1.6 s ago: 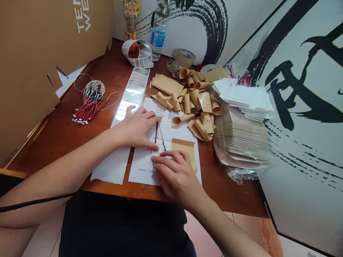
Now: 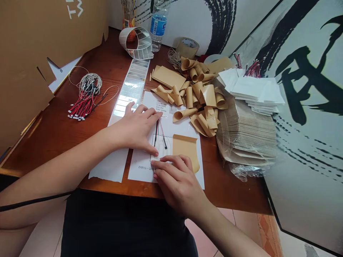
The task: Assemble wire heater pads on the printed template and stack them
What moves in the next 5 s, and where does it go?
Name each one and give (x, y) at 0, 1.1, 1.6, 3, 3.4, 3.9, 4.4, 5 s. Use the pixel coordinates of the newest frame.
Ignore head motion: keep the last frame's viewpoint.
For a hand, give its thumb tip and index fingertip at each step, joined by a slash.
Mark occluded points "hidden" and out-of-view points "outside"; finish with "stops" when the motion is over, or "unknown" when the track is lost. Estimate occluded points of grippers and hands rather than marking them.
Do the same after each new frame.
thin heater wire with red and black leads: (160, 143) (161, 142) (161, 140) (159, 135) (158, 136) (158, 140) stops
left hand: (159, 151)/(162, 114) (160, 153)/(161, 114) (161, 133)/(160, 114) (161, 133)/(161, 111) (158, 130)/(160, 113) (155, 120)/(159, 116) (161, 126)/(160, 117) (161, 129)/(160, 118)
right hand: (158, 172)/(153, 176) (168, 139)/(171, 141) (166, 134)/(169, 138) (165, 138)/(158, 140) (166, 140)/(160, 140) (162, 143)/(166, 155) (161, 145)/(163, 155) (161, 146)/(162, 156)

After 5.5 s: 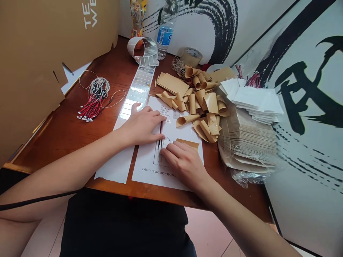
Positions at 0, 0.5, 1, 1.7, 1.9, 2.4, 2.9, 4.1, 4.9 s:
left hand: (164, 135)/(165, 120) (164, 139)/(165, 120) (164, 146)/(165, 119) (165, 147)/(165, 119) (166, 149)/(166, 119) (166, 149)/(166, 119) (166, 149)/(167, 119) (166, 124)/(164, 125) (162, 122)/(164, 124)
right hand: (166, 149)/(166, 159) (169, 151)/(165, 157) (169, 155)/(163, 153) (179, 153)/(167, 150) (178, 138)/(168, 136) (170, 139)/(167, 143) (169, 139)/(168, 143) (167, 141)/(163, 144) (163, 142)/(164, 146)

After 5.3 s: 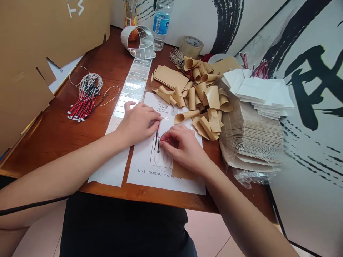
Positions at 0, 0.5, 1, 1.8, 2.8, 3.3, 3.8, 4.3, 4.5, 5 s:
left hand: (158, 121)/(161, 122) (159, 121)/(162, 123) (158, 132)/(161, 120) (162, 138)/(163, 120) (164, 135)/(164, 120) (164, 139)/(163, 121) (164, 139)/(163, 120) (165, 138)/(163, 120) (164, 137)/(163, 120) (163, 141)/(164, 121)
right hand: (161, 142)/(162, 146) (160, 142)/(161, 146) (160, 143)/(162, 145) (168, 139)/(165, 143) (169, 144)/(164, 148) (171, 143)/(165, 148) (171, 143)/(163, 147) (170, 142)/(166, 149) (171, 142)/(167, 150) (172, 142)/(165, 147)

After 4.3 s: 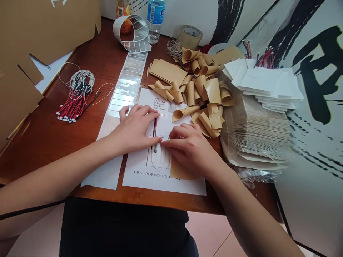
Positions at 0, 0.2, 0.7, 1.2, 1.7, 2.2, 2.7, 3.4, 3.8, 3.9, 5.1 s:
right hand: (167, 142)/(163, 149) (167, 141)/(165, 150) (169, 141)/(162, 146) (170, 141)/(163, 146) (167, 142)/(164, 149) (173, 142)/(165, 146) (172, 143)/(168, 150) (175, 142)/(169, 147) (174, 143)/(167, 148) (174, 143)/(167, 148) (178, 149)/(173, 153)

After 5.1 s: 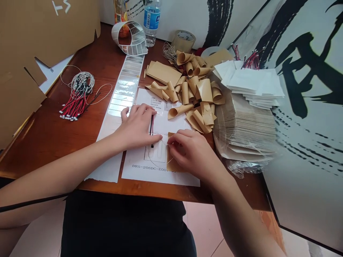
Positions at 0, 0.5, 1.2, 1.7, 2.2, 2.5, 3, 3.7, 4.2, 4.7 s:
right hand: (173, 144)/(169, 148) (172, 141)/(164, 144) (171, 140)/(162, 145) (172, 140)/(164, 142) (172, 146)/(171, 146) (173, 144)/(172, 148) (174, 154)/(170, 153) (166, 159)/(160, 161) stops

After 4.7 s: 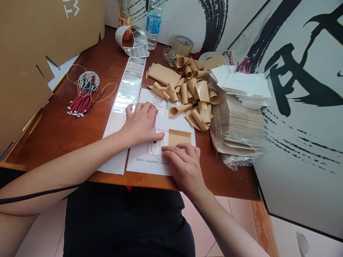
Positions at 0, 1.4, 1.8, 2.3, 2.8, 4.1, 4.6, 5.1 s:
thin heater wire with red and black leads: (155, 141) (155, 143) (155, 143) (155, 142) (154, 140) (155, 140) (154, 130) (154, 131)
left hand: (162, 133)/(158, 114) (165, 137)/(158, 114) (164, 137)/(157, 113) (165, 133)/(157, 113) (153, 111)/(157, 108) (162, 130)/(165, 130) (159, 168)/(165, 165) (164, 171)/(158, 163)
right hand: (169, 153)/(162, 155) (167, 155)/(162, 155) (168, 154)/(163, 155) (171, 157)/(162, 157) (167, 157)/(163, 159) (170, 141)/(163, 141) (165, 145)/(164, 142) (166, 141)/(164, 143)

